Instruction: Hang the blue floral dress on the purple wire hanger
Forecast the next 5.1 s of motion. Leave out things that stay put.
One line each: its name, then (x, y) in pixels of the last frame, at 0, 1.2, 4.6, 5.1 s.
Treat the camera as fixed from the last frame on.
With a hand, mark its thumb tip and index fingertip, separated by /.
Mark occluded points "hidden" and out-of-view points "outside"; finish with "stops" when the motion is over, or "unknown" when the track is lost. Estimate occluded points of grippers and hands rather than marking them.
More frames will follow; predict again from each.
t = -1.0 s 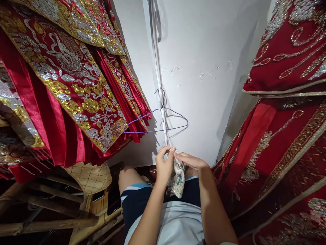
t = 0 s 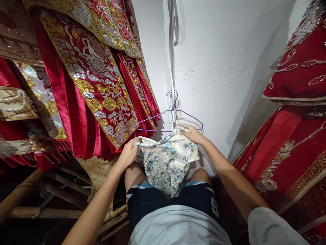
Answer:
left hand: (139, 143)/(144, 147) (151, 121)/(155, 124) unknown
right hand: (179, 131)/(178, 130) (184, 132)/(190, 135) outside/(203, 220) (210, 177)/(187, 181)

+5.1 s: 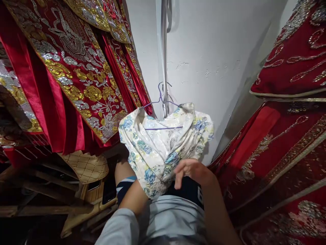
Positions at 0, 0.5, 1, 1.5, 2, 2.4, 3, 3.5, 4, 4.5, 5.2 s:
blue floral dress: hidden (154, 143) (160, 144) (162, 139) (163, 141) (162, 144) (159, 142) (172, 160) (173, 172) (157, 157) (162, 153)
right hand: (195, 170)/(174, 173) (164, 155)/(167, 163) (162, 159)/(160, 163) (161, 152)/(160, 158) (163, 113)/(162, 118) (165, 112)/(165, 119) (164, 145)/(165, 151) (174, 139)/(168, 152) (174, 162)/(173, 160) (172, 127)/(170, 123) (176, 126)/(184, 130)

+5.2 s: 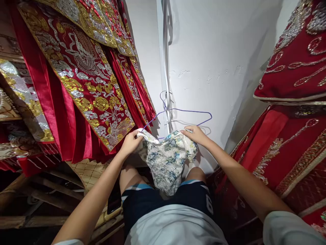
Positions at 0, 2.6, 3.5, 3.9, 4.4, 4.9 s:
blue floral dress: (167, 160) (138, 183) (165, 166) (168, 146) (171, 150) (168, 149)
purple wire hanger: (173, 121) (137, 161) (167, 144) (171, 120) stops
left hand: (143, 137)/(143, 138) (160, 140)/(160, 143) (170, 133)/(175, 131) (153, 152)/(156, 153) (165, 176)/(164, 181) unknown
right hand: (180, 132)/(189, 136) (178, 148)/(177, 153) (215, 145)/(211, 146) (204, 123)/(201, 124) (210, 154)/(206, 156) (172, 163)/(174, 171)

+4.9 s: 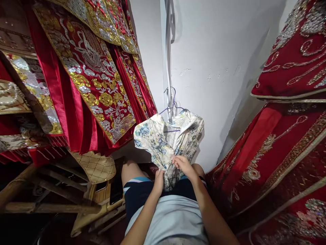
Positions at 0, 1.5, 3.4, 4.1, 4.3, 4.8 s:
blue floral dress: (168, 144) (171, 142) (175, 149) (169, 170) (165, 169) (174, 169)
right hand: (173, 157)/(174, 164) (178, 128)/(177, 132) (183, 138)/(184, 141) (173, 138)/(166, 151) (165, 150)/(162, 148) (179, 144)/(179, 142)

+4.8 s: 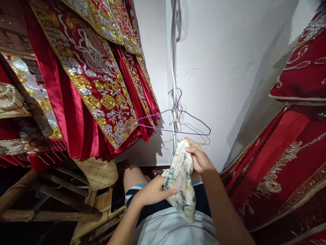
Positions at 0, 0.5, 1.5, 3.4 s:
blue floral dress: (181, 178) (175, 191) (167, 163) (177, 151)
left hand: (172, 188)/(171, 190) (152, 162)/(146, 170) (139, 153)/(142, 152) (147, 129)/(143, 137)
right hand: (186, 150)/(187, 148) (198, 207)/(179, 187) (185, 132)/(188, 136) (209, 129)/(201, 133)

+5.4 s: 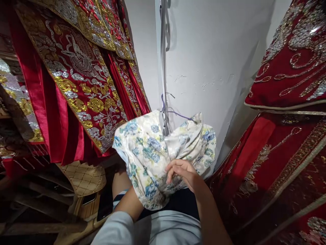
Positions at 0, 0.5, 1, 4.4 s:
blue floral dress: (160, 155) (153, 154) (154, 154) (166, 183)
right hand: (172, 167)/(167, 173) (162, 166)/(166, 174) (165, 167)/(165, 173) (172, 153)/(175, 162)

